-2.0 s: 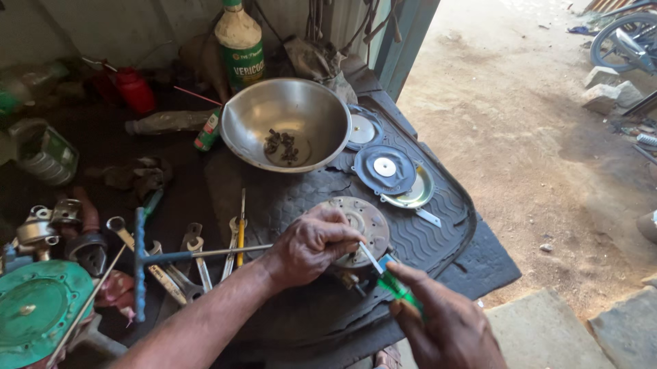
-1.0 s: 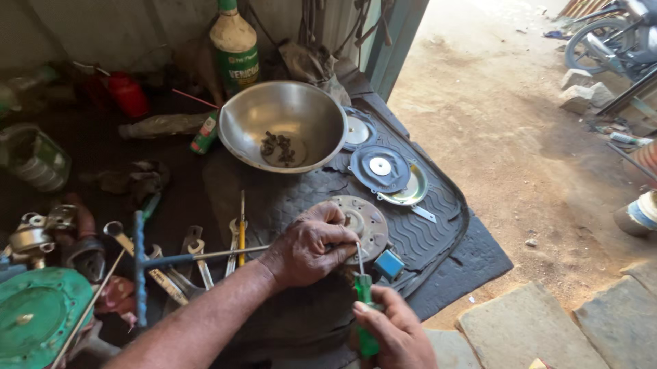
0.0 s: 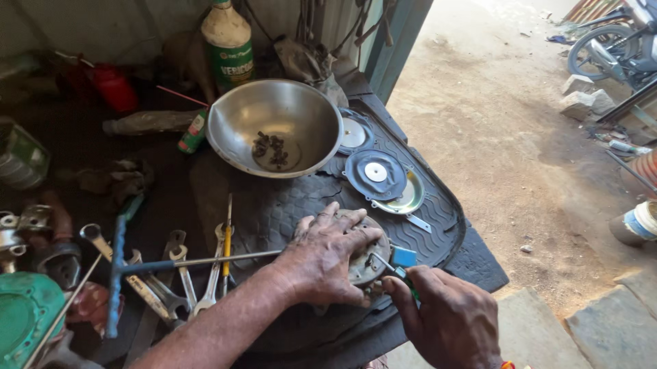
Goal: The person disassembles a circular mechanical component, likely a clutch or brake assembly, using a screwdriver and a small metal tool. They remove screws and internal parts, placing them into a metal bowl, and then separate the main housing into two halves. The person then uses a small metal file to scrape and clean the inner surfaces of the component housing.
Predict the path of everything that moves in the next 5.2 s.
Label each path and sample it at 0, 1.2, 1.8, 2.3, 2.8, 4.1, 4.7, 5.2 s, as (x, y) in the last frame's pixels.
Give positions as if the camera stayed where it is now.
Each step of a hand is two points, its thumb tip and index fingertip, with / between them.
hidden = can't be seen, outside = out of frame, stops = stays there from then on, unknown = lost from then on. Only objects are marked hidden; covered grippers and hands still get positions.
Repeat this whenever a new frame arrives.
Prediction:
green-handled screwdriver: (401, 275) (399, 282) (407, 262) (402, 235) (369, 222) (359, 221) (359, 225) (364, 215)
round metal housing with blue solenoid: (354, 251) (353, 249) (349, 241) (349, 241) (347, 246) (357, 244) (364, 250) (360, 239)
left hand: (364, 308)/(378, 232) (359, 303)/(376, 231) (352, 301)/(376, 233) (353, 300)/(376, 231) (352, 296)/(369, 237) (357, 282)/(315, 220) (372, 297)/(319, 221) (371, 272)/(348, 261)
right hand: (384, 280)/(407, 279) (401, 282)/(409, 287) (411, 257)/(423, 260) (427, 177)/(408, 207) (340, 158)/(329, 177) (289, 179)/(295, 184) (284, 178)/(275, 202) (354, 194)/(344, 197)

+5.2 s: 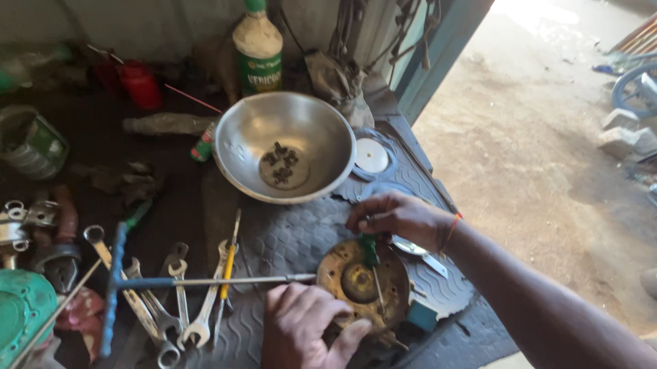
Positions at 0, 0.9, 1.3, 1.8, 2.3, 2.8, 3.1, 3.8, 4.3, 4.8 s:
green-handled screwdriver: (371, 254) (405, 319) (406, 327) (410, 334) (414, 352) (414, 333) (426, 327) (416, 362) (438, 319) (446, 324)
round metal housing with blue solenoid: (362, 284) (373, 280) (370, 287) (373, 290) (374, 292) (373, 289) (369, 292) (370, 291) stops
left hand: (370, 326)/(346, 308) (378, 308)/(377, 299) (380, 314)/(381, 304) (381, 316)/(382, 307) (376, 321)/(386, 310) (378, 321)/(386, 305) (381, 310)/(384, 300) (380, 315)/(385, 309) (386, 309)/(384, 301) (382, 311)/(381, 303)
right hand: (362, 230)/(351, 230) (431, 342)/(412, 311) (431, 352)/(417, 320) (434, 367)/(419, 332) outside/(419, 350) (444, 347)/(419, 324) (455, 337)/(434, 312) outside/(420, 343) (471, 325)/(453, 307) (473, 330)/(458, 314)

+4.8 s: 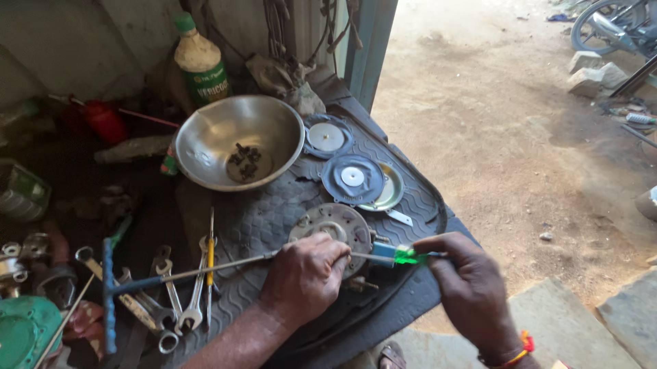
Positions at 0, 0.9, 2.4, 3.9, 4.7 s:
green-handled screwdriver: (404, 257) (403, 268) (344, 215) (343, 204) (436, 239)
round metal housing with blue solenoid: (330, 241) (332, 243) (333, 239) (341, 236) (349, 246)
left hand: (346, 258)/(344, 252) (348, 261)/(348, 256) (347, 286)/(343, 213) (362, 246)/(350, 256) (354, 256)/(348, 255)
right hand: (427, 255)/(413, 246) (431, 271)/(414, 264) (302, 155)/(303, 179) (335, 177)/(327, 176) (440, 219)/(434, 207)

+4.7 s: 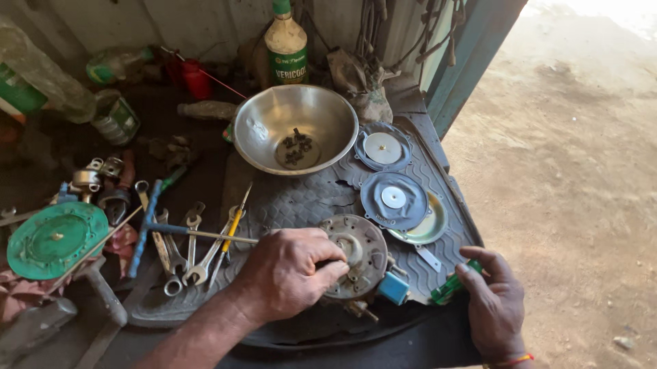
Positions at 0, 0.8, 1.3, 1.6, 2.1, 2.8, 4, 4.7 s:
green-handled screwdriver: (450, 286) (451, 289) (453, 279) (414, 304) (402, 295) (406, 299) (378, 244) (363, 247)
round metal housing with blue solenoid: (346, 255) (346, 255) (346, 255) (346, 258) (339, 254) (336, 254) stops
small thin metal pin tool: hidden (368, 256) (334, 243) (321, 238) (329, 251) (340, 267) (340, 256) (355, 266)
left hand: (345, 267)/(340, 264) (340, 281)/(369, 269) (335, 266)/(343, 251) (312, 242)/(314, 230) (320, 219)/(323, 221) (336, 254)/(328, 252) (348, 267)/(336, 267) (351, 308)/(300, 227)
right hand: (462, 267)/(462, 252) (461, 268)/(460, 253) (465, 263)/(464, 248) (382, 314)/(395, 267) (370, 290)/(388, 263) (371, 304)/(388, 269) (418, 225)/(415, 215) (387, 210)/(385, 206)

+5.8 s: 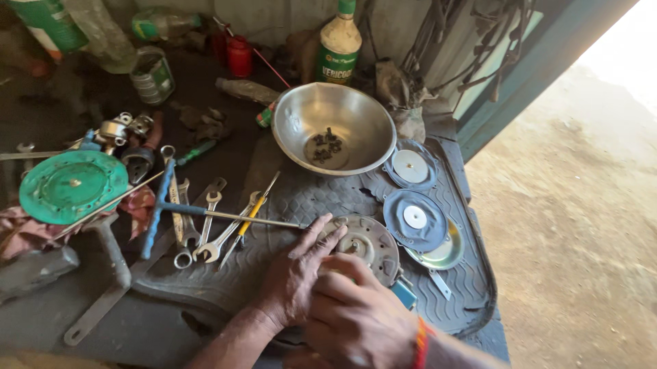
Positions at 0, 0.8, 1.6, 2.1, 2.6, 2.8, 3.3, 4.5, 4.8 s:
green-handled screwdriver: hidden (400, 263) (388, 268) (377, 273) (299, 268) (303, 280) (311, 286) (327, 220) (370, 285)
round metal housing with blue solenoid: (356, 253) (364, 257) (359, 255) (362, 264) (363, 277) (365, 285) (365, 286) (363, 269) (365, 255)
left hand: (342, 288)/(340, 226) (371, 319)/(345, 230) (366, 306)/(341, 227) (373, 313)/(349, 226) (360, 317)/(347, 255) (364, 319)/(356, 258) (363, 321)/(346, 250) (370, 318)/(349, 236) (367, 301)/(350, 224)
right hand: (305, 359)/(324, 334) (398, 272)/(403, 277) (364, 337)/(350, 322) (375, 267)/(359, 227) (307, 295)/(290, 278) (310, 311)/(289, 294) (318, 315)/(285, 302) (320, 230)/(326, 213) (345, 346)/(334, 331)

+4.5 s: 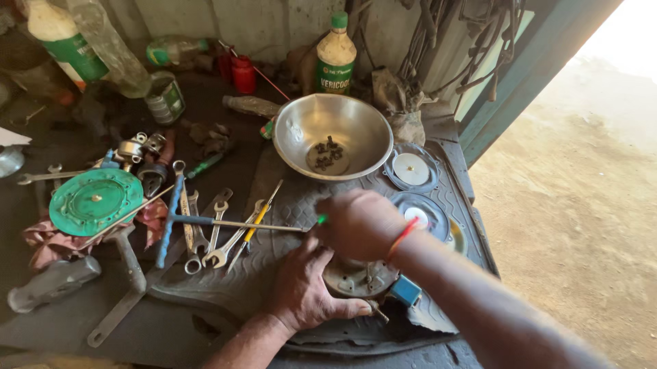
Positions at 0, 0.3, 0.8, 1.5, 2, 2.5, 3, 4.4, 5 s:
green-handled screwdriver: (322, 220) (362, 279) (363, 239) (361, 286) (368, 243) (370, 294) (354, 256) (393, 282) hidden
round metal housing with blue solenoid: (358, 266) (360, 252) (359, 261) (361, 257) (359, 264) (361, 258) (361, 269) (357, 260) (363, 253)
left hand: (367, 313)/(345, 236) (363, 297)/(345, 224) (369, 313)/(343, 231) (360, 306)/(342, 236) (370, 319)/(341, 232) (366, 315)/(343, 234) (368, 318)/(339, 238) (366, 320)/(340, 234) (367, 321)/(350, 252)
right hand: (315, 230)/(321, 215) (339, 337)/(328, 323) (362, 203)/(350, 199) (342, 353)/(331, 342) (375, 211)/(369, 208) (347, 324)/(359, 302) (324, 228)/(324, 215) (415, 299)/(421, 291) (287, 265)/(275, 251)

